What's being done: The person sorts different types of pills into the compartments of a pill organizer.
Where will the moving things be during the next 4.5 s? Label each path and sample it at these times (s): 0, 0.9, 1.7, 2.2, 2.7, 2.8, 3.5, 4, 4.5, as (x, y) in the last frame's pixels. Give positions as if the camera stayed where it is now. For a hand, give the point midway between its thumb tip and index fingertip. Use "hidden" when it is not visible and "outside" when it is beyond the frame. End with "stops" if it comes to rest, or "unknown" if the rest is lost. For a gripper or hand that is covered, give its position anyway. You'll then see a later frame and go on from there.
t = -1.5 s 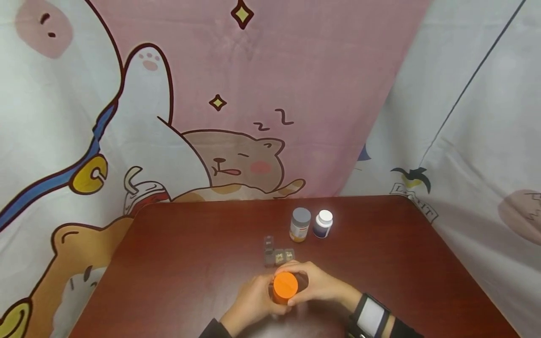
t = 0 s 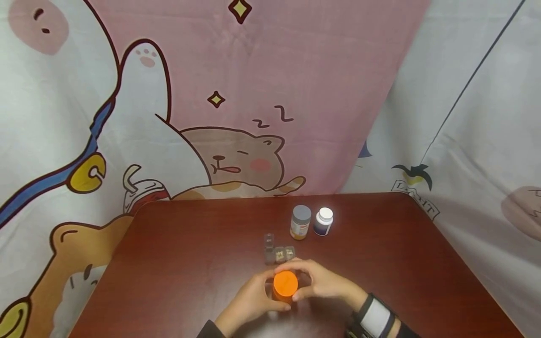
right hand: (281, 289) (292, 293) (275, 291) (284, 284) (288, 291) (285, 290) (280, 293) (280, 291) (282, 288)

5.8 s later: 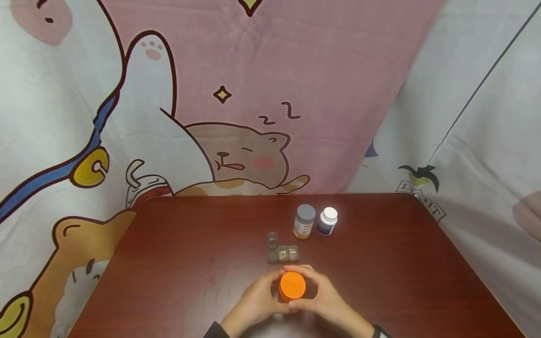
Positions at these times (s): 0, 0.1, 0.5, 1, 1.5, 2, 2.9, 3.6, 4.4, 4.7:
orange bottle cap: (293, 284) (293, 284) (294, 283) (313, 280) (346, 270) (355, 276) stops
orange pill bottle: (291, 296) (291, 296) (291, 295) (291, 292) (291, 292) (291, 292) (291, 295) (293, 274) (287, 249) (285, 249)
translucent gray pill organizer: (283, 254) (283, 254) (283, 254) (283, 254) (283, 254) (283, 254) (283, 254) (283, 253) (272, 254) (271, 255)
left hand: (291, 294) (291, 293) (292, 293) (294, 297) (294, 297) (294, 297) (260, 255) (268, 251) (271, 258) (271, 258)
right hand: (286, 290) (286, 289) (288, 287) (310, 286) (340, 273) (350, 282) (302, 292) (282, 279) (286, 252) (284, 251)

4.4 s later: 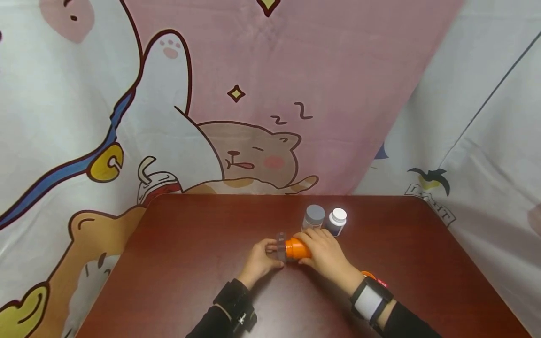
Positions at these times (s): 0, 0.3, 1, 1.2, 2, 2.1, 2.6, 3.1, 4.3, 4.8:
orange bottle cap: (368, 275) (368, 275) (368, 275) (368, 275) (368, 275) (368, 275) (368, 275) (368, 275) (367, 283) (347, 269)
orange pill bottle: (297, 249) (294, 249) (295, 249) (298, 249) (311, 273) (311, 277) (308, 289) stops
translucent gray pill organizer: (281, 253) (281, 254) (283, 254) (284, 255) (294, 253) stops
left hand: (279, 257) (280, 257) (280, 258) (280, 258) (281, 258) (281, 259) (282, 259) (272, 261) (312, 290) (311, 290)
right hand: (296, 252) (293, 250) (294, 250) (296, 252) (305, 277) (304, 282) (303, 292) (314, 291) (358, 286) (338, 273)

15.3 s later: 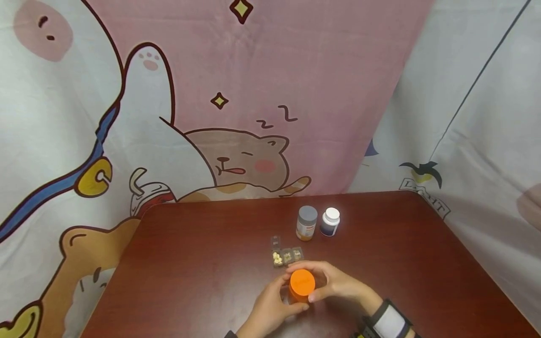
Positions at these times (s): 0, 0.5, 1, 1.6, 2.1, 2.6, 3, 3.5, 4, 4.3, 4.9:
right hand: (297, 287) (298, 285) (296, 286) (296, 288) (294, 284) (295, 283) (301, 277) (296, 288) (295, 286) (297, 285) (300, 282)

